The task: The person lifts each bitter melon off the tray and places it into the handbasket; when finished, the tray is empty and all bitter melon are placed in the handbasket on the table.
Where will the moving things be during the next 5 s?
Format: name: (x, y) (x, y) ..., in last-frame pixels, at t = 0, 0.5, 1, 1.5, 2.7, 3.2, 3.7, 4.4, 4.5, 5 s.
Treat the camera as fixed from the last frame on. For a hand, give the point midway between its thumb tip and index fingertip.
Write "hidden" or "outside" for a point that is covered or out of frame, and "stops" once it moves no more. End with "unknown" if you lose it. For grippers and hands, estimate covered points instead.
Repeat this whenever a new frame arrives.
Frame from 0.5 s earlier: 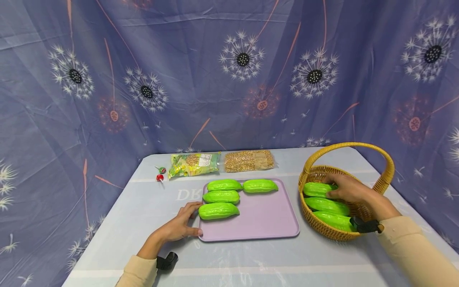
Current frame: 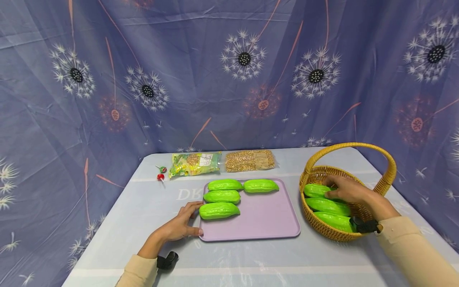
right hand: (326, 191) (326, 191) (325, 188) (327, 185) (306, 196) (285, 197) (273, 191) (264, 184) stops

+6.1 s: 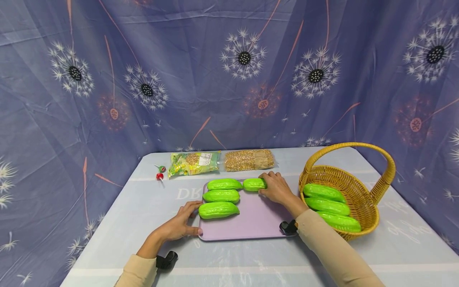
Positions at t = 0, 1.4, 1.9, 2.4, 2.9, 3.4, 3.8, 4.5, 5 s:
green bitter melon: (259, 185) (255, 181) (259, 184) (270, 189) (285, 193) (307, 194) (326, 188) (333, 176) (330, 172)
right hand: (259, 185) (258, 181) (263, 183) (275, 189) (291, 193) (314, 195) (332, 188) (340, 176) (336, 171)

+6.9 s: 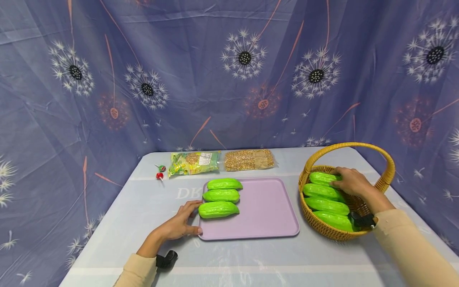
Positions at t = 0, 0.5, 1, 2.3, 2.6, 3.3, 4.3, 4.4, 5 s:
right hand: (332, 179) (332, 180) (333, 180) (328, 174) (328, 172) (323, 182) (288, 206) (283, 208) (256, 210)

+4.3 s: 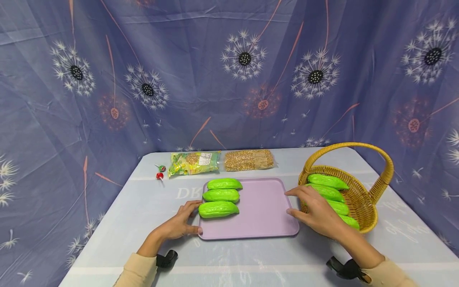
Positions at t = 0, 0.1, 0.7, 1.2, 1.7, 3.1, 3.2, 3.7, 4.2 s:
green bitter melon: (218, 209) (218, 209) (218, 209) (218, 209) (218, 209) (217, 211) (217, 211) (221, 209) (236, 199)
right hand: (288, 205) (283, 207) (256, 210) (241, 207) (227, 208) (220, 213) (220, 213) (226, 210) (242, 202)

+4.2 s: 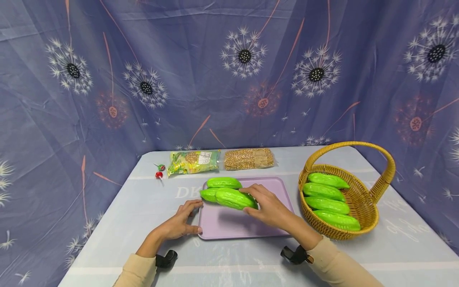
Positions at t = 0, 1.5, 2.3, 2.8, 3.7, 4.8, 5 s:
green bitter melon: (236, 199) (300, 191) (332, 195) (341, 197) (347, 195) (351, 196) (352, 196)
right hand: (242, 202) (309, 196) (343, 201) (350, 202) (357, 199) (360, 202) (362, 203)

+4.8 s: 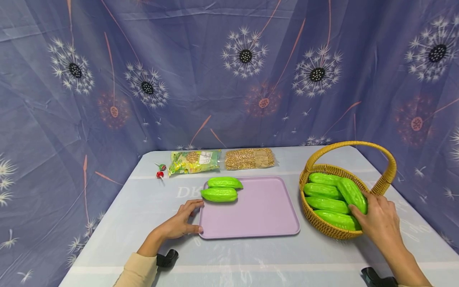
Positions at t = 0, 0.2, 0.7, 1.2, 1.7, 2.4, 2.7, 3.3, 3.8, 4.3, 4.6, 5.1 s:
right hand: (361, 202) (363, 202) (364, 203) (360, 203) (353, 199) (322, 199) (309, 199) (283, 196) (263, 195) (248, 196) (241, 196) (230, 195)

